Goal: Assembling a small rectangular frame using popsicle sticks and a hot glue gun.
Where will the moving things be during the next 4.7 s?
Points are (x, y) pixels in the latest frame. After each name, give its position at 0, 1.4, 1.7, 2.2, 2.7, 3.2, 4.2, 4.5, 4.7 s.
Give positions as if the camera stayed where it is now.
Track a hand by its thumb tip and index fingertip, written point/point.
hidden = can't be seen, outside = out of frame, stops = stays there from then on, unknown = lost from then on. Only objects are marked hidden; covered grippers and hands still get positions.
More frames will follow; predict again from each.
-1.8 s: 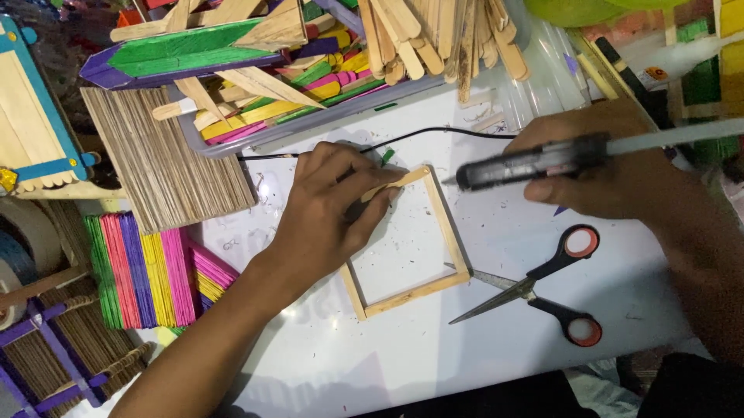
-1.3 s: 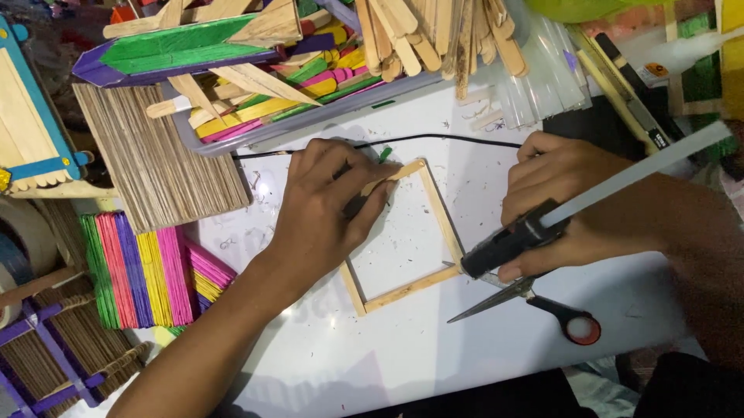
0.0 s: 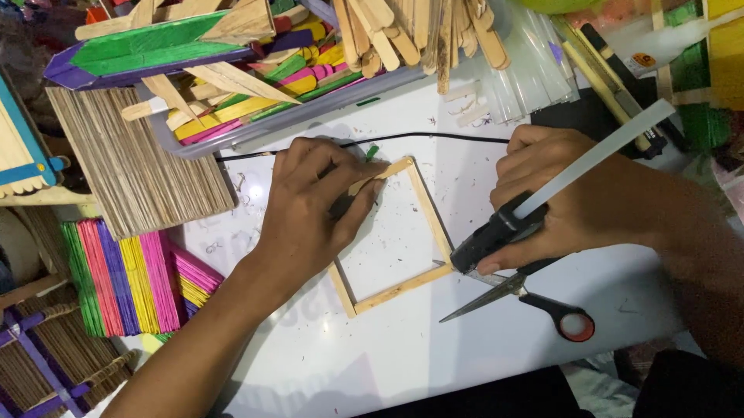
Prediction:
black hot glue gun: (498, 233) (498, 229) (501, 231) (498, 231) (529, 207) (525, 199) (461, 201) stops
rectangular popsicle stick frame: (386, 236) (386, 236) (386, 236) (386, 236) (386, 236) (372, 258) (369, 271) (373, 262) (402, 226)
plain wooden popsicle stick: hidden hidden hidden hidden hidden hidden (482, 17) (499, 45) (544, 52)
left hand: (379, 181)/(381, 165) (378, 181)/(381, 166) (380, 182)/(382, 166) (379, 182)/(383, 165) (379, 184)/(383, 166) (363, 207)/(360, 185) (339, 192)/(350, 180) (335, 184)/(343, 176) (333, 189)/(338, 184)
right hand: (488, 283)/(507, 224) (492, 277)/(510, 220) (486, 275)/(519, 231) (484, 273)/(518, 232) (531, 258)/(522, 214) (542, 209)/(503, 170) (479, 71)/(505, 78) (535, 79)/(517, 94) (594, 74)/(590, 89)

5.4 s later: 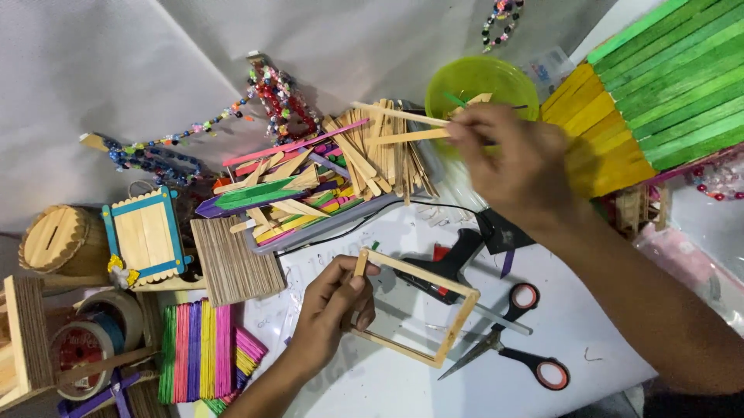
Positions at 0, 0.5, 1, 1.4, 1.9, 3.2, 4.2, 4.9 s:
rectangular popsicle stick frame: (409, 308) (419, 305) (428, 272) (408, 271) (398, 272) stops
plain wooden popsicle stick: (418, 136) (432, 176) (437, 255) (411, 237) (408, 238) (399, 237) stops
plain wooden popsicle stick: (405, 115) (404, 156) stops
left hand: (359, 280)/(378, 276) (358, 287)/(364, 247) (370, 269)/(378, 219) (359, 255)/(366, 222) (346, 253)/(363, 224) (348, 253)/(367, 227) stops
right hand: (449, 130)/(464, 118) (497, 165)/(486, 146) (493, 265)/(498, 239) (442, 245)/(438, 226) (436, 247)/(442, 226) (425, 242)/(428, 223) (420, 239)/(425, 226) (420, 241)/(425, 228)

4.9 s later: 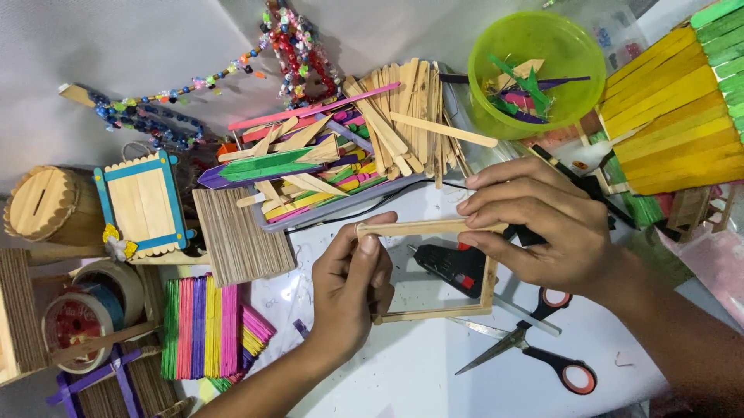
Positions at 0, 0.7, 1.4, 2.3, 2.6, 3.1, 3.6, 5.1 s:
rectangular popsicle stick frame: (431, 271) (433, 271) (422, 264) (430, 248) (424, 251) (423, 254) (421, 246) (458, 230)
plain wooden popsicle stick: (432, 228) (433, 229) (418, 229) (424, 227) (424, 228) (423, 229) (420, 223) (464, 185)
left hand: (369, 241)/(392, 215) (370, 243)/(395, 218) (349, 246)/(373, 222) (353, 257)/(350, 241) (351, 252)/(349, 241) (350, 249)/(350, 240) (346, 243)/(342, 234) (305, 217)/(337, 219)
right hand: (461, 235)/(469, 220) (465, 232)/(469, 220) (506, 228)/(496, 206) (506, 216)/(500, 207) (504, 219)/(500, 208) (500, 221)/(499, 211) (512, 219)/(496, 204) (557, 177)/(546, 166)

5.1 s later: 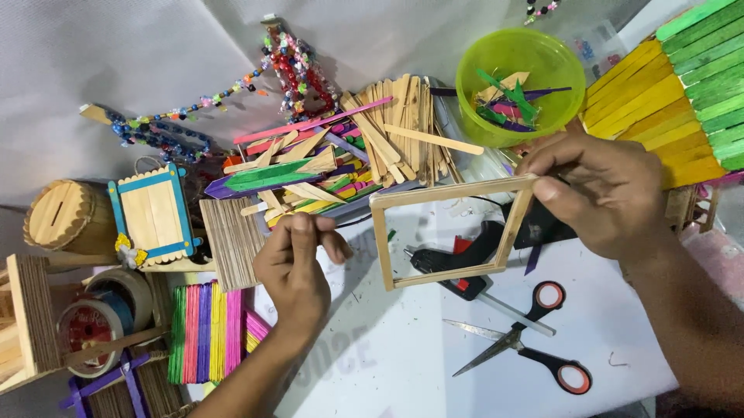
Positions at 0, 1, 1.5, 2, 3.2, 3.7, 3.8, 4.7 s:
rectangular popsicle stick frame: (449, 232) (444, 248) (432, 257) (430, 258) (430, 257) (431, 256) (431, 256) (434, 271)
plain wooden popsicle stick: (453, 190) (444, 210) (424, 226) (423, 224) (427, 213) (427, 215) (427, 215) (418, 238)
left hand: (304, 222)/(334, 224) (306, 214)/(260, 157) (365, 241)/(372, 230) (365, 242)/(372, 227) (348, 234)/(348, 214) (368, 243)/(353, 223) (369, 244)/(354, 224) (396, 257)/(392, 237)
right hand: (538, 180)/(529, 170) (524, 195)/(519, 191) (503, 214)/(492, 202) (498, 211)/(490, 203) (498, 206)/(492, 200) (495, 206)/(490, 204) (495, 207)/(492, 204) (482, 225)/(475, 217)

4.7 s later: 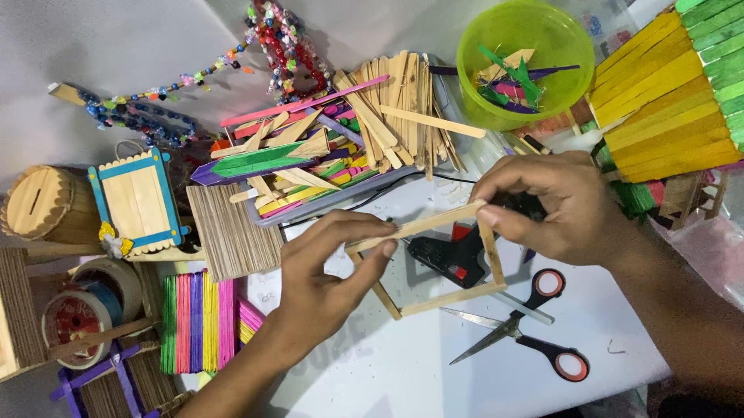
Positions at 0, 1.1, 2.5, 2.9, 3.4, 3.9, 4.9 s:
black hot glue gun: (451, 257) (456, 261) (495, 224) (493, 227) (488, 219) stops
rectangular popsicle stick frame: (432, 261) (374, 281) (402, 276) stops
plain wooden popsicle stick: (416, 228) (387, 240) (398, 224) stops
left hand: (392, 247)/(388, 226) (382, 239)/(380, 233) (417, 230)/(407, 225) (411, 231)/(401, 226) (414, 234)/(406, 227) (408, 235)/(399, 229) (410, 233)/(396, 228)
right hand: (483, 213)/(475, 205) (496, 254)/(441, 232) (493, 242)/(475, 217) (485, 249)/(474, 219) (480, 241)/(479, 218) (478, 237)/(485, 219) (476, 241)/(491, 223)

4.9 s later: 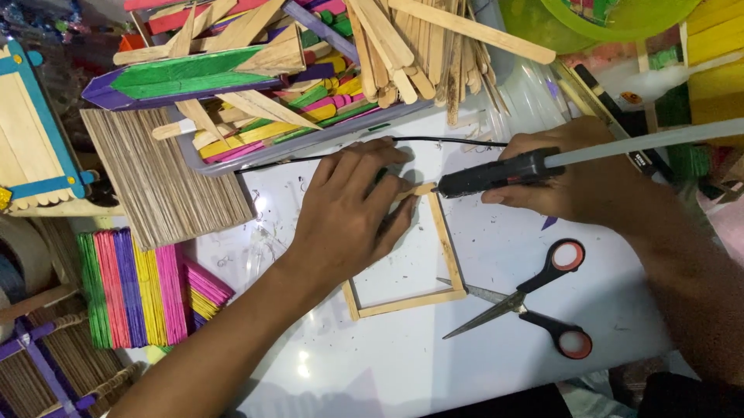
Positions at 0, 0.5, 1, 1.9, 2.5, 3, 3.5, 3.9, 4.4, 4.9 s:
black hot glue gun: (500, 173) (500, 173) (500, 173) (495, 175) (505, 169) (498, 173) (495, 174) (518, 166) (576, 190) (506, 260)
right hand: (487, 201)/(507, 180) (488, 200)/(508, 177) (488, 200)/(508, 174) (483, 204)/(501, 180) (494, 193)/(509, 176) (489, 198)/(500, 175) (486, 199)/(496, 174) (512, 184)/(507, 174) (612, 199)/(535, 214) (497, 286)/(510, 264)

